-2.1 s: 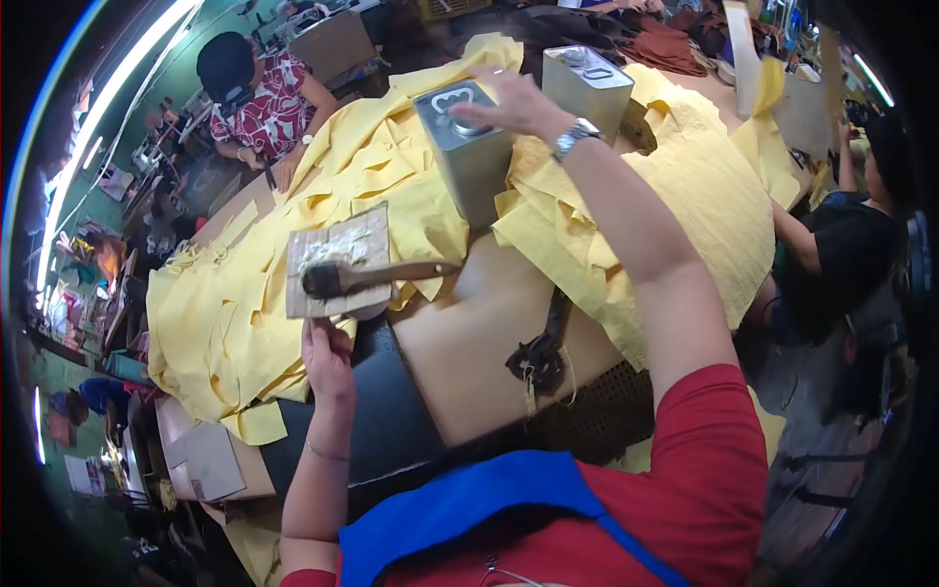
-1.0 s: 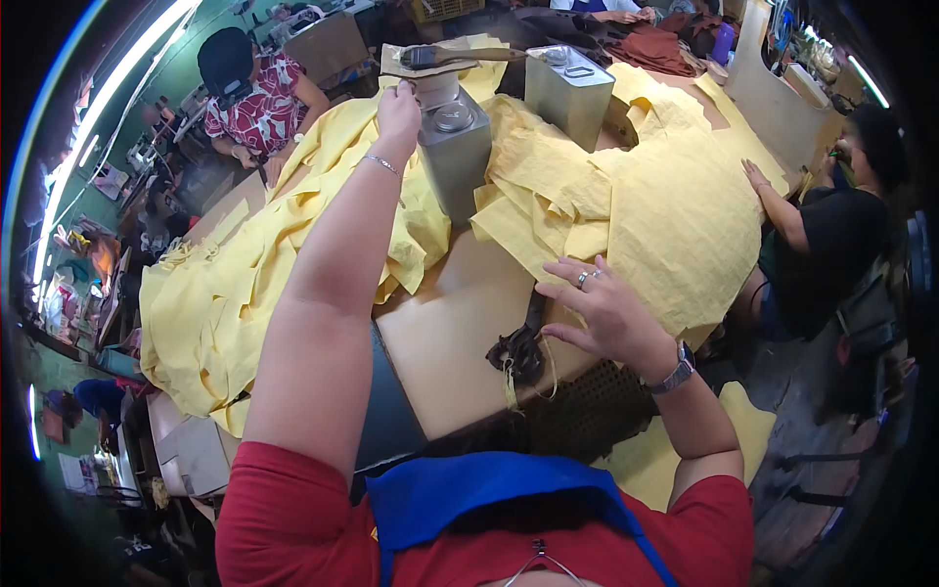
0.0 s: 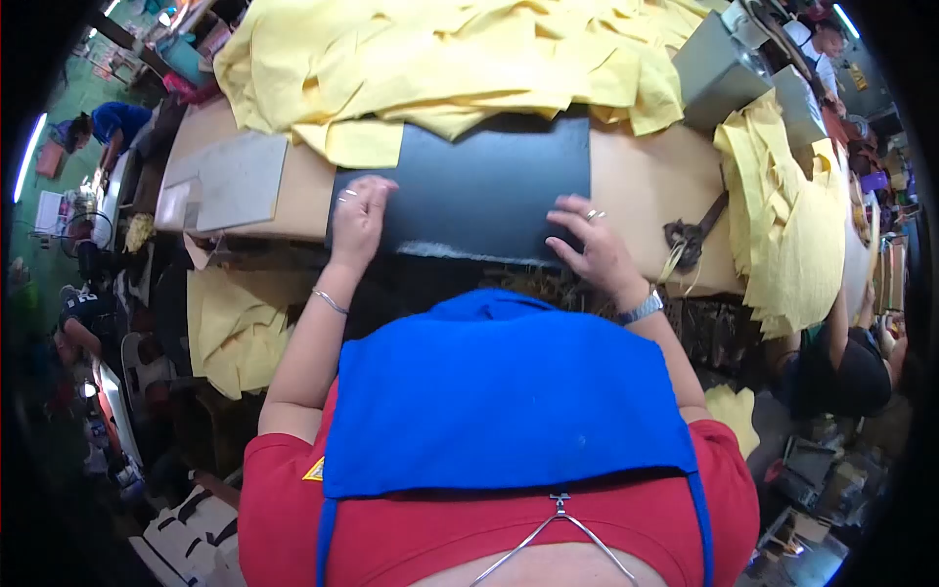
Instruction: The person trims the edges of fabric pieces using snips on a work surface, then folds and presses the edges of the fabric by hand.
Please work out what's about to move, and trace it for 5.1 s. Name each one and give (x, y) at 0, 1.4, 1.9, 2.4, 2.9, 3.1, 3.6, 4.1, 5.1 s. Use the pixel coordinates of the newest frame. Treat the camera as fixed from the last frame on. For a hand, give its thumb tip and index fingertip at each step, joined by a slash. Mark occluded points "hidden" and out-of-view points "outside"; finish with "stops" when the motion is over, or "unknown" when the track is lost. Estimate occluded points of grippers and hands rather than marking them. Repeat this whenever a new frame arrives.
left hand: (387, 190)/(388, 186) (344, 225)/(338, 195) (345, 225)/(340, 194) (343, 224)/(339, 193) (344, 224)/(339, 195) (344, 224)/(339, 193) (344, 223)/(340, 193) (345, 226)/(338, 195) (338, 227)/(329, 194)
right hand: (554, 243)/(553, 219) (457, 299)/(466, 230) (387, 248)/(390, 202) (379, 252)/(382, 204) (553, 236)/(580, 194) (483, 258)/(500, 213) (567, 267)/(572, 257) (615, 341)/(619, 337) (567, 252)/(583, 246)

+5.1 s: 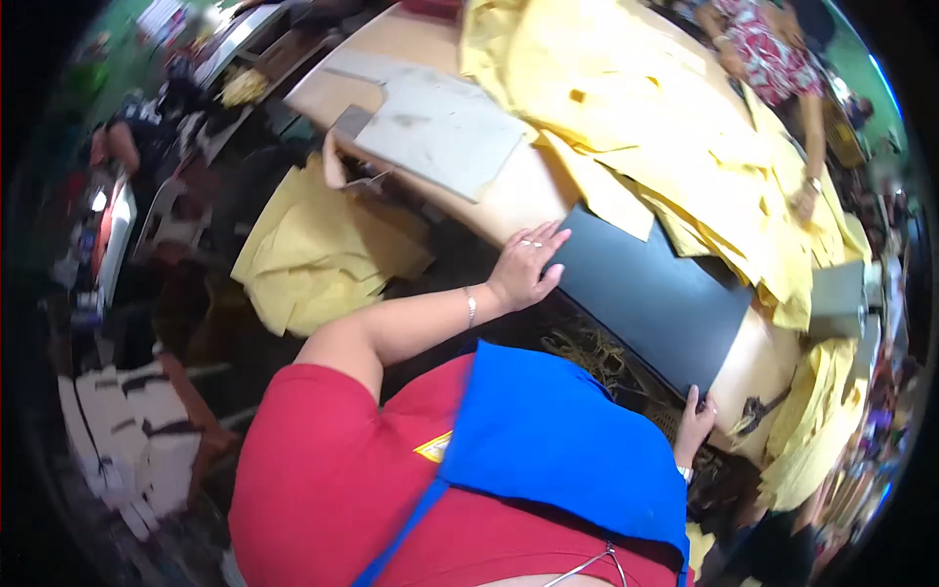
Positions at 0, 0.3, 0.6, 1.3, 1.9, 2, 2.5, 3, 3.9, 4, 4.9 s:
crumpled bundle of yellow fabric pieces: (323, 249) (323, 249) (323, 249) (316, 246) (316, 230) (307, 224) (302, 37) (399, 98) (388, 78) stops
large pile of yellow fabric pieces: (609, 95) (609, 95) (609, 95) (609, 95) (609, 95) (609, 95) (609, 95) (609, 95) (602, 80) (609, 89) (698, 165)
left hand: (557, 269)/(566, 230) (537, 275)/(537, 231) (305, 249)/(273, 267) (294, 254)/(284, 295) (290, 234)/(287, 237) (262, 227)/(263, 226) (244, 25)/(261, 24) (348, 50)/(315, 63) (542, 35)/(567, 67) (559, 29)/(577, 55) (667, 124)/(665, 143)
right hand: (693, 389)/(699, 386) (685, 320)/(702, 294) (631, 290)/(646, 256) (631, 280)/(647, 255) (631, 280)/(647, 254) (631, 281)/(647, 255) (631, 282)/(652, 259) (638, 278)/(664, 257) (640, 137)/(642, 111) (644, 167)/(643, 128) (693, 175)/(705, 157)

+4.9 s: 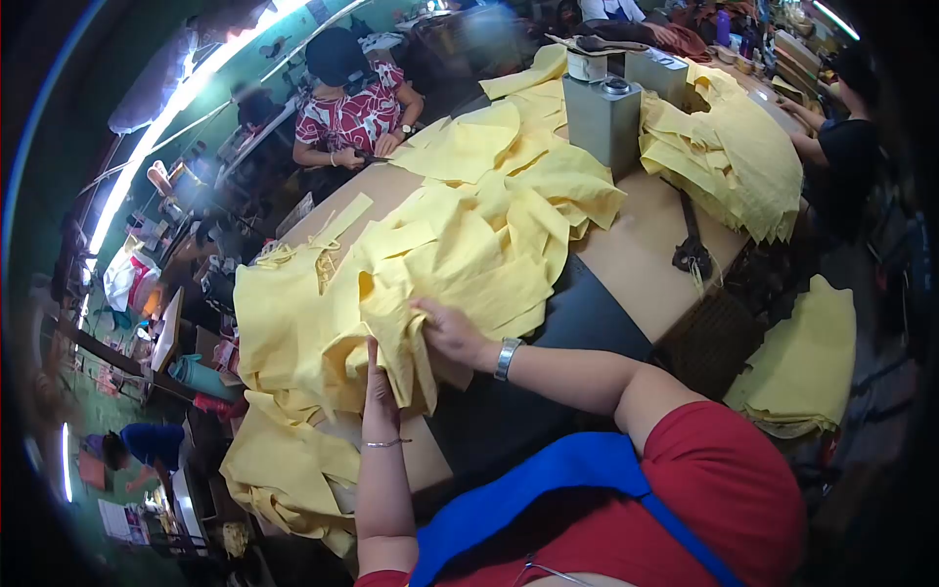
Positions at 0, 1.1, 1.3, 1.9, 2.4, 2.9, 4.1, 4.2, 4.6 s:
crumpled bundle of yellow fabric pieces: (286, 470) (235, 471) (238, 467) (248, 461) (260, 518) stops
large pile of yellow fabric pieces: (425, 286) (339, 458) (332, 467) (325, 435) (370, 422) stops
flat stack of yellow fabric pieces: (550, 191) (550, 191) (550, 191) (550, 191) (486, 231) (470, 274) (328, 418) (328, 417) (336, 425)
left hand: (369, 335)/(393, 325) (256, 497)/(254, 487) (246, 496)/(238, 489) (296, 485)/(271, 447) (326, 458)/(295, 433) (432, 308)/(457, 310) (260, 448)/(232, 469) (284, 452)/(252, 463) (312, 455)/(287, 461)
right hand: (416, 328)/(405, 306) (366, 478)/(312, 467) (376, 493)/(321, 483) (336, 488)/(328, 476) (536, 236)/(507, 216) (465, 349)/(460, 339) (348, 360)/(343, 344) (331, 345)/(320, 325) (316, 341)/(307, 325)

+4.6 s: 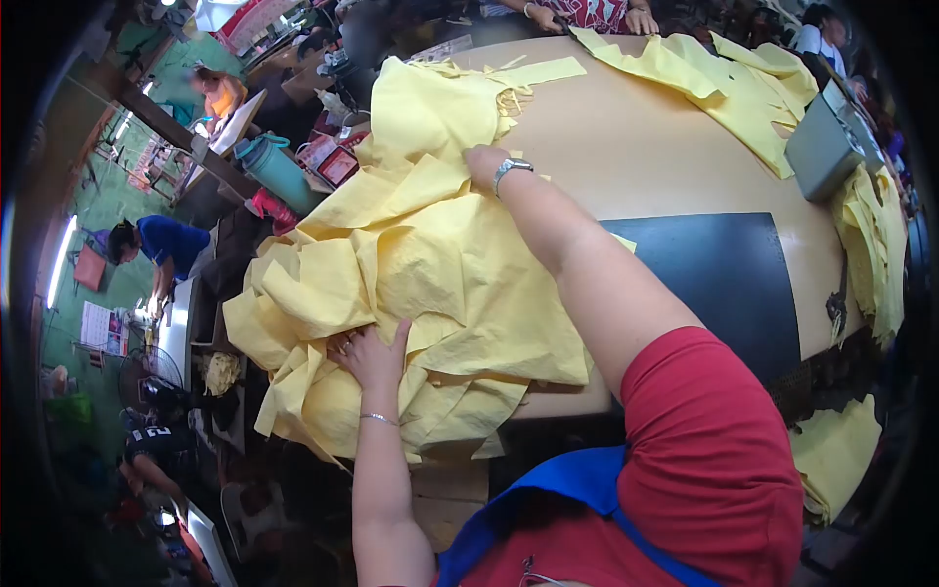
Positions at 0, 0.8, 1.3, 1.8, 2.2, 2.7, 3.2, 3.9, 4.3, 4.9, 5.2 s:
yellow fabric piece with straps: (433, 114) (647, 84) (609, 283) (391, 258) (447, 240) stops
yellow U-shaped fabric piece: (751, 117) (751, 117) (751, 117) (751, 117) (749, 123) (749, 224) (739, 255) (706, 256) (676, 302) (706, 331) (755, 276)
left hand: (406, 322)/(359, 316) (413, 329)/(340, 335) (522, 305)/(475, 267) (285, 299)/(225, 307) (562, 348)/(538, 311) (710, 318)/(686, 287) (733, 350)/(721, 315) (726, 324)/(715, 308) (554, 330)/(561, 308) (690, 349)/(689, 336) (739, 349)/(730, 326)
right hand: (472, 178)/(464, 155) (706, 92)/(687, 86) (597, 417)/(588, 375) (746, 263)/(746, 241) (764, 174)/(768, 167) (729, 353)/(723, 318) (769, 286)/(767, 266) (743, 327)/(742, 320) (775, 339)/(775, 334) (755, 353)/(760, 303) (754, 276)/(738, 262)

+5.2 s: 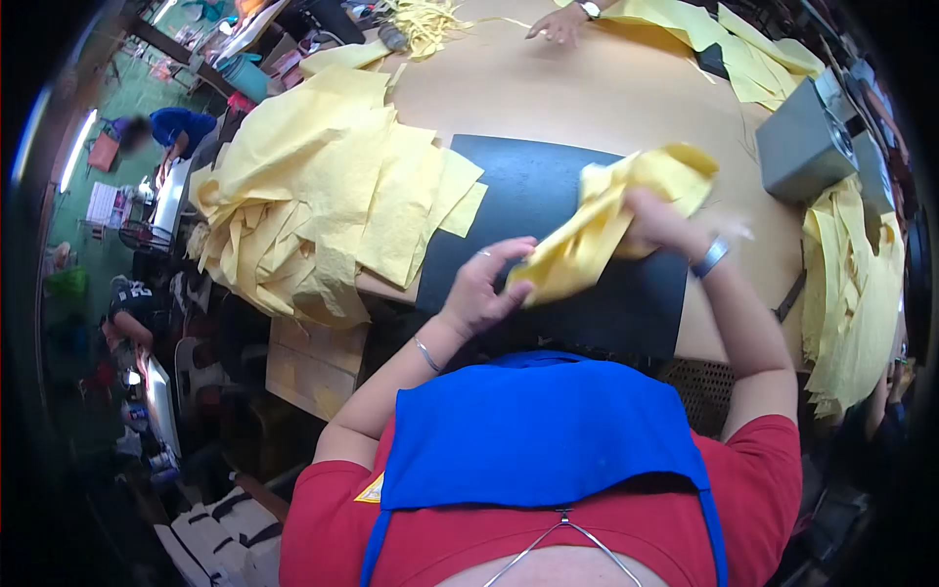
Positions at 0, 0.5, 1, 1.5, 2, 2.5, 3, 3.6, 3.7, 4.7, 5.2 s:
crumpled bundle of yellow fabric pieces: (264, 247) (264, 247) (264, 247) (266, 238) (266, 244) (292, 241) (264, 239) (254, 241) stops
large pile of yellow fabric pieces: (367, 191) (367, 191) (345, 186) (352, 172) (340, 166) (347, 184) stops
yellow U-shaped fabric piece: (609, 220) (306, 137) stops
left hand: (531, 281)/(530, 253) (408, 253)/(391, 222) (393, 219)/(393, 215) (356, 218)/(356, 202) (360, 225)/(350, 205) (352, 291)/(333, 286) (275, 275)/(240, 262) (302, 311)/(288, 288) (291, 311)/(277, 291) (298, 294)/(292, 290) (301, 283)/(298, 280)
right hand: (624, 227)/(611, 207) (632, 195)/(635, 163) (448, 281)/(454, 238) (448, 268)/(444, 224) (558, 259)/(551, 254) (376, 287)/(381, 282) (312, 303)/(296, 288) (256, 273)/(268, 262) (256, 272)/(267, 263) (258, 268)/(267, 266) (267, 274)/(274, 265)

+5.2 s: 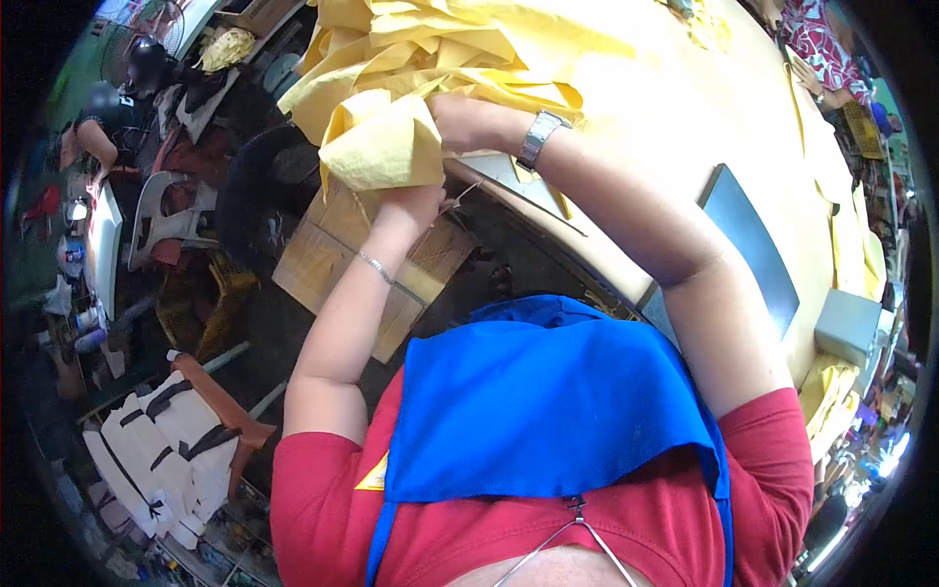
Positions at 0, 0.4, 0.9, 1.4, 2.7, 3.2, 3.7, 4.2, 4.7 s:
crumpled bundle of yellow fabric pieces: (389, 85) (414, 91) (406, 72) (426, 80) hidden (429, 102) stops
pale green plastic stool: hidden hidden hidden hidden (441, 445) (435, 434) (487, 368) hidden hidden
left hand: (445, 181)/(432, 170) (433, 191)/(409, 156) (436, 202)/(419, 147) (444, 173)/(426, 131) (499, 437)/(486, 429) (492, 435)/(483, 424) (501, 399)/(493, 389) (518, 366)/(510, 355) (558, 380)/(548, 382)
right hand: (412, 148)/(418, 137) (439, 174)/(416, 153) (428, 184)/(412, 163) (464, 212)/(452, 201) (765, 309)/(760, 294) (761, 318)/(757, 303) (760, 324)/(757, 311) stops

